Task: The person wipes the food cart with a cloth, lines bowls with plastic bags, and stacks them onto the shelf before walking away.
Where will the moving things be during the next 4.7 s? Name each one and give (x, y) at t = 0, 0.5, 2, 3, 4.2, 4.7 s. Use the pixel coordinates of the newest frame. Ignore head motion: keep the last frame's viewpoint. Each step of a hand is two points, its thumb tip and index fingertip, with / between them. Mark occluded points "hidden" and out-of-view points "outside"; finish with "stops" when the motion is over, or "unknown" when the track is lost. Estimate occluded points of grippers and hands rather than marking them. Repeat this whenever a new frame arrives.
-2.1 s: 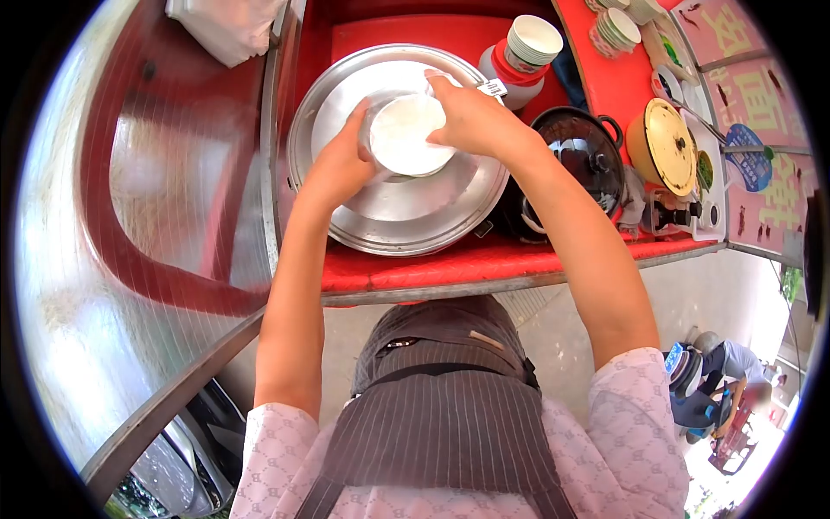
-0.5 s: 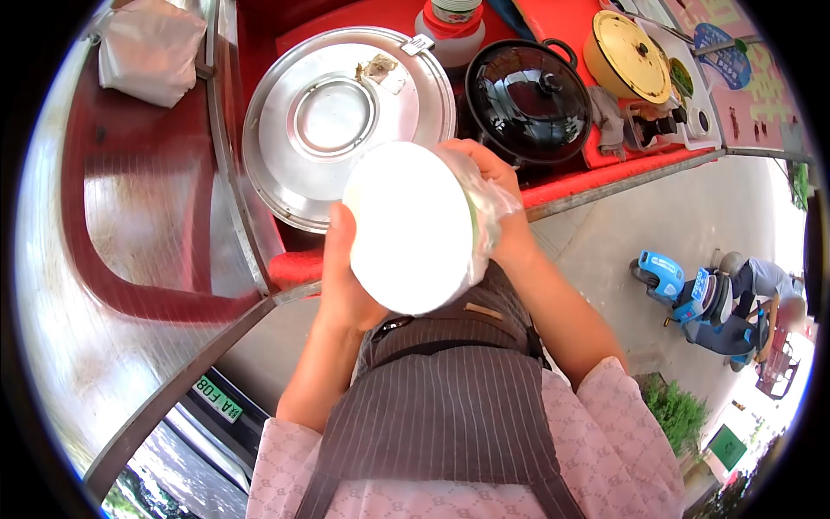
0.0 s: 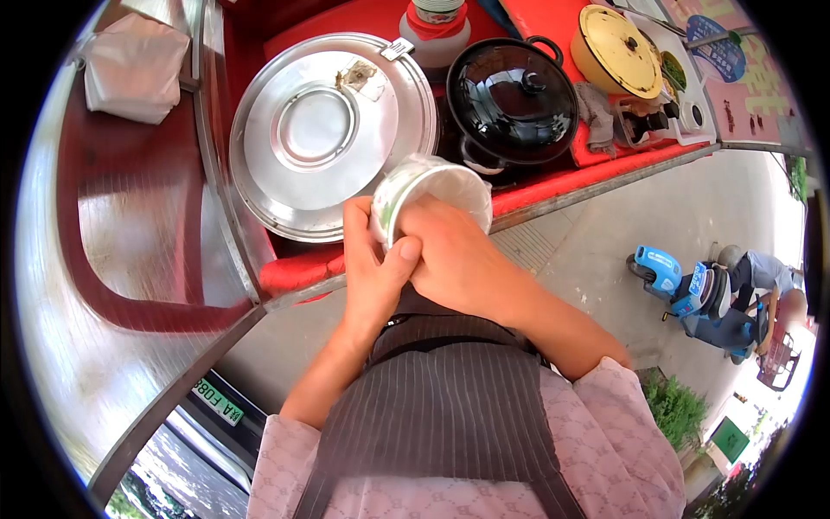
white paper bowl with green print: (431, 205) (427, 144) outside stops
white paper bowl with green print: (437, 4) (437, 4) (437, 4) outside (314, 118) (314, 118)
clear plastic bag: (431, 199) (442, 119) outside outside hidden hidden
clear plastic bag: hidden hidden hidden (376, 129) (348, 255) (361, 261)
left hand: (423, 243)/(386, 196) (394, 144)/(404, 116) (147, 94)/(142, 89) (397, 186)/(406, 205) (290, 244)/(308, 238) (334, 268)/(322, 238)
right hand: (401, 240)/(396, 219) (515, 136)/(516, 109) outside outside (384, 228)/(393, 238) (353, 303)/(384, 290)

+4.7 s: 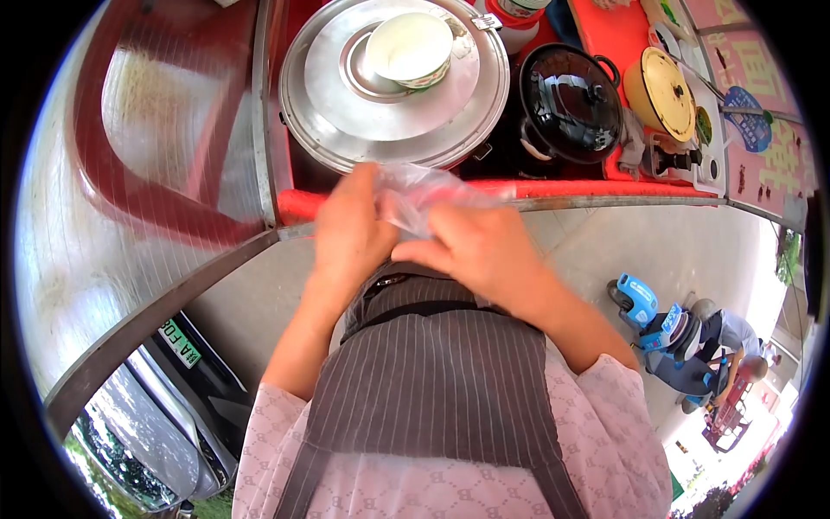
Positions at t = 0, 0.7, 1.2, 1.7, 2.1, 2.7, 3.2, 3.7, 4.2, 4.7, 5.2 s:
white paper bowl with green print: (409, 51) (409, 51) (415, 47) (472, 58) (501, 105) (490, 161) (525, 159) (539, 116) outside outside outside
clear plastic bag: (428, 197) (389, 58) (412, 50) (449, 74) (487, 108) (497, 171) (510, 158) (525, 123) outside outside outside
left hand: (388, 200)/(385, 165) (336, 78)/(351, 31) (380, 76)/(385, 27) (411, 94)/(411, 54) (434, 112)/(437, 89) (416, 109)/(472, 112) (523, 170)/(473, 151) (543, 98)/(505, 90) (603, 80)/(520, 41) (496, 75)/(474, 50) outside
right hand: (415, 237)/(452, 231) (435, 36)/(413, 19) (442, 42)/outside (490, 75)/(484, 66) (510, 113)/(514, 93) (528, 146)/(535, 129) (542, 182)/(546, 165) (599, 139)/(604, 111) (649, 9)/outside outside outside

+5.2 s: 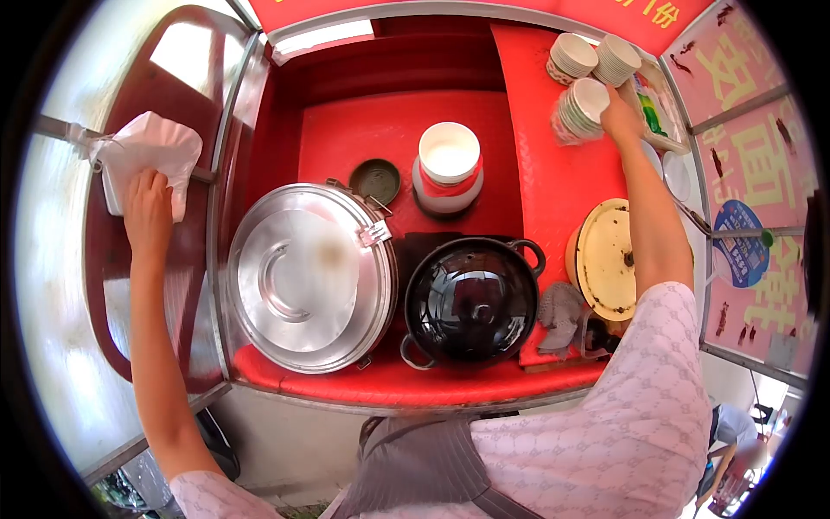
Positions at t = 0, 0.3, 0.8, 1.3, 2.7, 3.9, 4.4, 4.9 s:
white paper bowl with green print: (449, 152) (449, 152) (450, 151) (434, 130) (278, 309) (278, 309) (283, 295) (262, 351)
clear plastic bag: hidden hidden (183, 194) (341, 374) (279, 413) (259, 309) (293, 289) (271, 341)
left hand: (167, 188)/(163, 180) (155, 191)/(149, 176) (197, 238)/(196, 233) (322, 405)/(320, 408) (262, 409)/(267, 404) (238, 315)/(230, 287) (279, 302)/(277, 266) (250, 345)/(249, 316)
right hand: (608, 107)/(606, 83) (531, 105)/(557, 104) (470, 150)/(483, 164) (462, 141)/(466, 146) (293, 415)/(308, 420) (260, 290)/(264, 272) (305, 302)/(314, 249) (271, 365)/(280, 329)

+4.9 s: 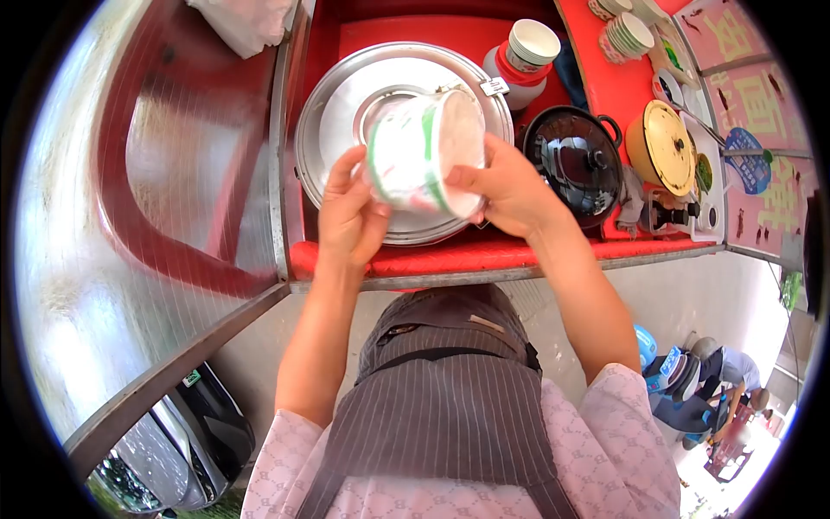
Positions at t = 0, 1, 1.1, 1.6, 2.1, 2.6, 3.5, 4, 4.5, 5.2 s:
white paper bowl with green print: (427, 153) (431, 241) (458, 278) (480, 265) (478, 260) (481, 228) (648, 19) (628, 28) (633, 28) (635, 32)
clear plastic bag: (423, 154) (422, 238) (455, 271) (469, 255) (469, 253) (471, 227) (642, 21) (624, 32) (629, 31) (631, 35)
left hand: (375, 173)/(374, 136) (361, 229)/(422, 199) (379, 242)/(448, 218) (447, 266)/(444, 234) (467, 276)/(448, 228) (448, 227)/(462, 197) (619, 145)/(546, 105) (472, 80)/(464, 62) (234, 22)/(238, 3) (385, 123)/(390, 117)
right hand: (446, 167)/(434, 141) (486, 233)/(488, 221) (487, 240)/(488, 225) (500, 303)/(496, 292) (512, 283)/(496, 274) (545, 253)/(534, 228) (668, 44)/(668, 27) (651, 35)/(643, 18) (643, 25)/(651, 17) (551, 47)/(555, 50)

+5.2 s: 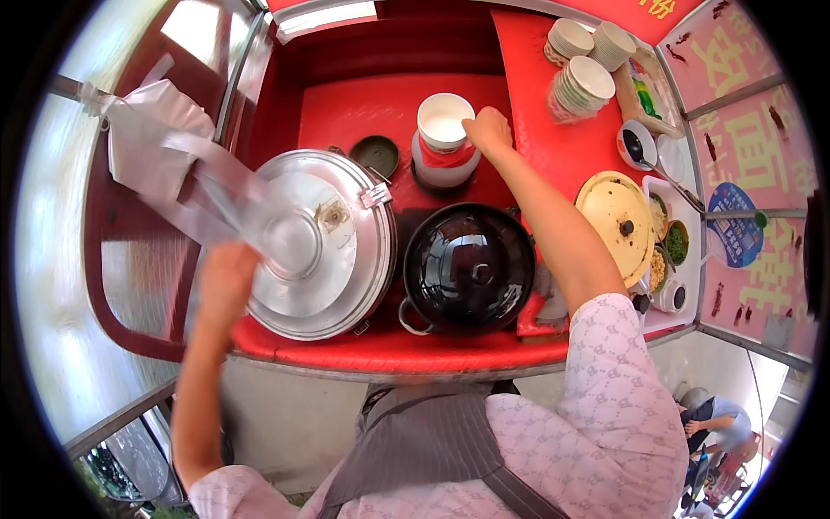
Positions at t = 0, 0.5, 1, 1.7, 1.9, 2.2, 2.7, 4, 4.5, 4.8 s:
white paper bowl with green print: (445, 122) (404, 126) (286, 263) (286, 263) (286, 263) (286, 263) (286, 263) (310, 281) (330, 347) (295, 358)
clear plastic bag: (214, 192) (360, 352) (288, 363) (291, 382) (298, 387) (312, 385) (277, 376) (306, 282) (333, 340) (303, 362)
left hand: (251, 267)/(253, 261) (313, 380)/(330, 385) (232, 351)/(258, 334) (256, 369)/(266, 364) (260, 368)/(270, 364) (299, 393)/(290, 360) (247, 367)/(263, 355) (284, 306)/(291, 266) (284, 345)/(301, 312) (259, 367)/(294, 330)
right hand: (467, 125)/(477, 124) (434, 132)/(443, 141) (307, 377)/(307, 372) (317, 395)/(320, 396) (316, 395)/(328, 406) (296, 416)/(321, 424) (313, 421)/(279, 399) (326, 295)/(336, 263) (326, 366)/(345, 334) (323, 392)/(335, 359)

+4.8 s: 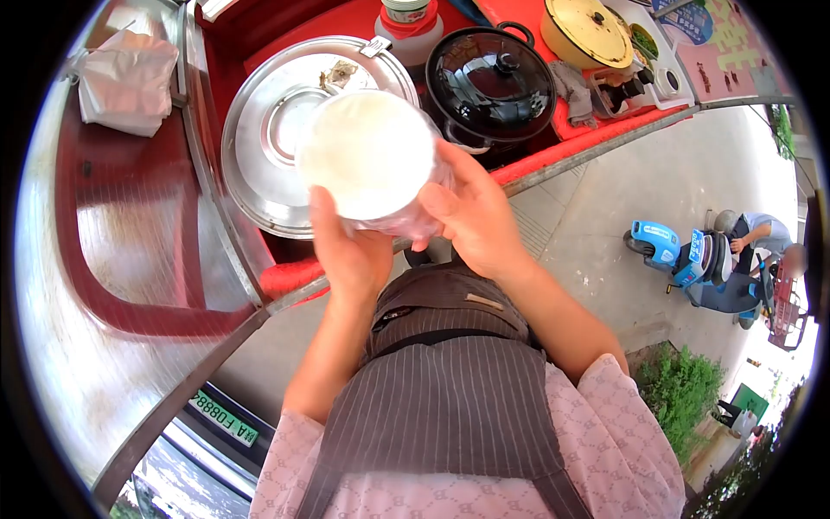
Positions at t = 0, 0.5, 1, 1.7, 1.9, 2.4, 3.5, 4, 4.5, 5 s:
white paper bowl with green print: (370, 158) (424, 239) (444, 217) (451, 134) (462, 71) outside outside stops
white paper bowl with green print: (405, 5) (405, 5) (405, 5) (405, 5) (405, 5) (405, 5) (405, 5) outside outside (312, 100)
clear plastic bag: (379, 175) (439, 234) (438, 212) (447, 143) (457, 82) outside outside stops
clear plastic bag: hidden hidden hidden hidden hidden hidden hidden (131, 80) (456, 139) (380, 178)
left hand: (321, 191)/(350, 149) (338, 206)/(403, 181) (408, 225)/(410, 196) (411, 125)/(422, 114) (417, 60)/(427, 58) (506, 18)/(401, 21) (128, 106)/(123, 90) (149, 106)/(146, 104) (446, 164)/(445, 174) (304, 191)/(336, 180)
right hand: (425, 192)/(419, 149) (451, 182)/(442, 163) (415, 238)/(410, 225) (500, 121)/(486, 100) (536, 62)/(529, 44) outside outside outside outside (380, 106)/(387, 142)

